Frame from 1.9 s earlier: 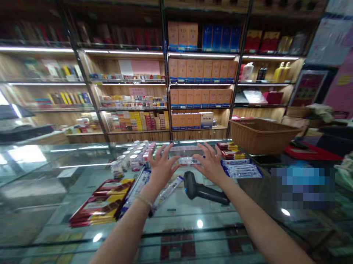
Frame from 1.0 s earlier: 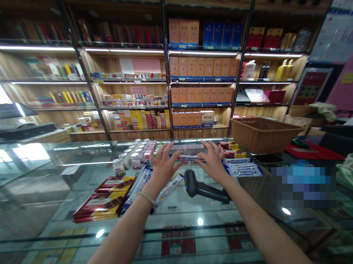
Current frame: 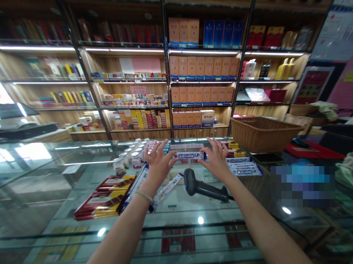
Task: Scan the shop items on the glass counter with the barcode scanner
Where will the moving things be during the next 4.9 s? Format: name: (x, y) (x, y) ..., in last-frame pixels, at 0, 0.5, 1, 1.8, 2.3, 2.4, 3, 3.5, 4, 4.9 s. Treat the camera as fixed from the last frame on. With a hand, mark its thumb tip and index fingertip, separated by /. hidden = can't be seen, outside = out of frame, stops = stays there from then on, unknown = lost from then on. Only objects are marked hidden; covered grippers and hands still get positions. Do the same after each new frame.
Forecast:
blue and white candy stick pack: (189, 155) (189, 156) (188, 155) (189, 155) (191, 152) (191, 152) (209, 155) (238, 163) (248, 169) (249, 171)
left hand: (176, 158)/(175, 153) (175, 158)/(174, 153) (175, 158)/(174, 153) (175, 159)/(174, 153) (177, 157)/(175, 151) (177, 157)/(174, 152) (195, 161)/(193, 155) (221, 167)/(218, 161) (235, 172)/(232, 164) (236, 172)/(233, 170)
right hand: (200, 158)/(201, 153) (199, 158)/(201, 153) (199, 158)/(201, 153) (200, 157)/(201, 153) (202, 153)/(203, 148) (203, 152)/(203, 148) (221, 155)/(221, 149) (248, 161)/(247, 157) (261, 167)/(260, 164) (262, 173)/(259, 169)

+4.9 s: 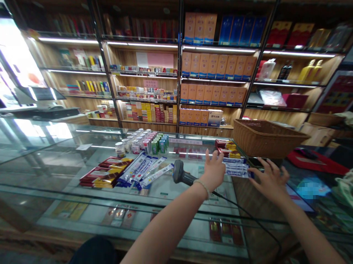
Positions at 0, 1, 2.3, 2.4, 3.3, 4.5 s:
left hand: (224, 171)/(222, 168) (226, 169)/(222, 158) (169, 156)/(168, 147) (166, 156)/(165, 147) (146, 166)/(146, 159) (151, 184)/(149, 184)
right hand: (251, 176)/(250, 171) (241, 168)/(238, 158) (183, 156)/(183, 145) (180, 156)/(179, 145) (161, 162)/(162, 153) (167, 178)/(165, 173)

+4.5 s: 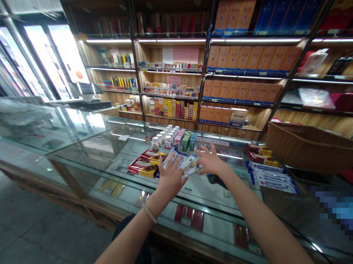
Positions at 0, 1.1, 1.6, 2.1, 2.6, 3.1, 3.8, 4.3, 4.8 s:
blue and white candy stick pack: (191, 171) (197, 149) (206, 141) (206, 145) (207, 148) stops
left hand: (186, 177)/(184, 176) (187, 148)/(186, 151) (196, 139)/(194, 141) (196, 143)/(195, 146) (198, 145)/(197, 149) (202, 151)/(202, 143) (201, 149)/(201, 145) (202, 148)/(201, 148) (203, 151)/(204, 143)
right hand: (199, 174)/(197, 168) (207, 151)/(205, 148) (213, 146)/(212, 141) (213, 149)/(213, 144) (212, 151)/(212, 147) (213, 149)/(214, 146) (212, 151)/(213, 146) (212, 150)/(214, 148) (214, 149)/(214, 150)

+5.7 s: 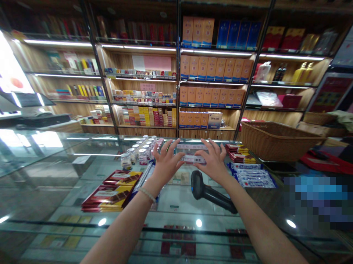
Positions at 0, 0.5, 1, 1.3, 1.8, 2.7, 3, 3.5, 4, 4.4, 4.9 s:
right hand: (195, 162)/(196, 157) (197, 160)/(197, 155) (207, 168)/(205, 154) (202, 195)/(206, 175) (202, 194)/(206, 188) (209, 196)/(210, 187) (211, 195)/(210, 184) (204, 194)/(207, 186) (202, 200)/(205, 187) (209, 170)/(206, 159) (199, 163)/(197, 153)

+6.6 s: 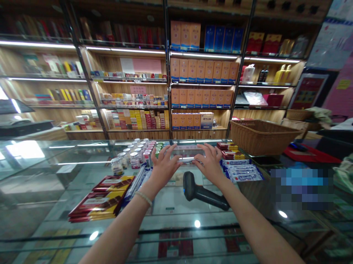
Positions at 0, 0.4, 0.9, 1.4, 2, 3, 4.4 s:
blue and white candy stick pack: (187, 160) (186, 158) (187, 157) (187, 157) (188, 157) (231, 161) (252, 167)
left hand: (179, 163)/(180, 159) (177, 161)/(175, 158) (176, 160)/(175, 157) (176, 160)/(175, 156) (177, 160)/(175, 156) (215, 165)/(215, 163) (237, 177)/(238, 175)
right hand: (194, 160)/(195, 161) (196, 159)/(197, 160) (194, 161)/(197, 155) (197, 159)/(199, 155) (199, 159)/(200, 155) (239, 162)/(240, 156) (261, 176)/(258, 172)

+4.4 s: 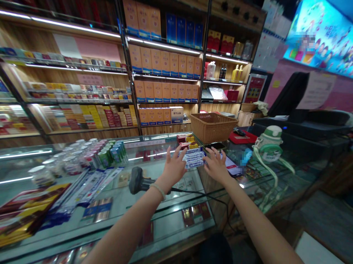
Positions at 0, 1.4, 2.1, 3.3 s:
blue and white candy stick pack: (194, 158) (194, 157) (188, 162) (188, 162)
left hand: (185, 168)/(186, 166) (184, 168)/(185, 164) (182, 165)/(180, 153) (103, 178)/(104, 169)
right hand: (205, 164)/(203, 160) (202, 164)/(202, 158) (198, 163)/(196, 153) (147, 165)/(145, 155)

